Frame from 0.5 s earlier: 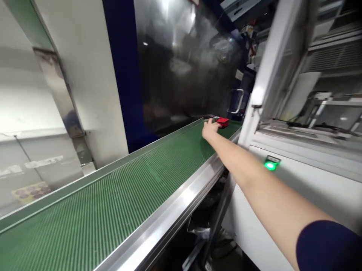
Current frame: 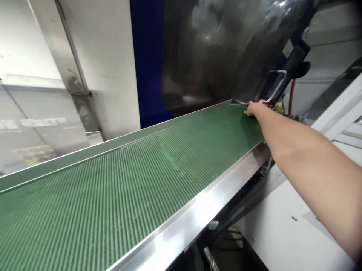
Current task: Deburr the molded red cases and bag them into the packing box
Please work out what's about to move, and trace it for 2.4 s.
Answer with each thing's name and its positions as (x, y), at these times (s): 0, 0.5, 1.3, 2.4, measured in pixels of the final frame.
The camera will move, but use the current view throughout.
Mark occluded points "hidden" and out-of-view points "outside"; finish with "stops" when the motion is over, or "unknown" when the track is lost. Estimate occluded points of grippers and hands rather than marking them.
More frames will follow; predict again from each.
red molded plastic case: (261, 94) (246, 79) hidden hidden

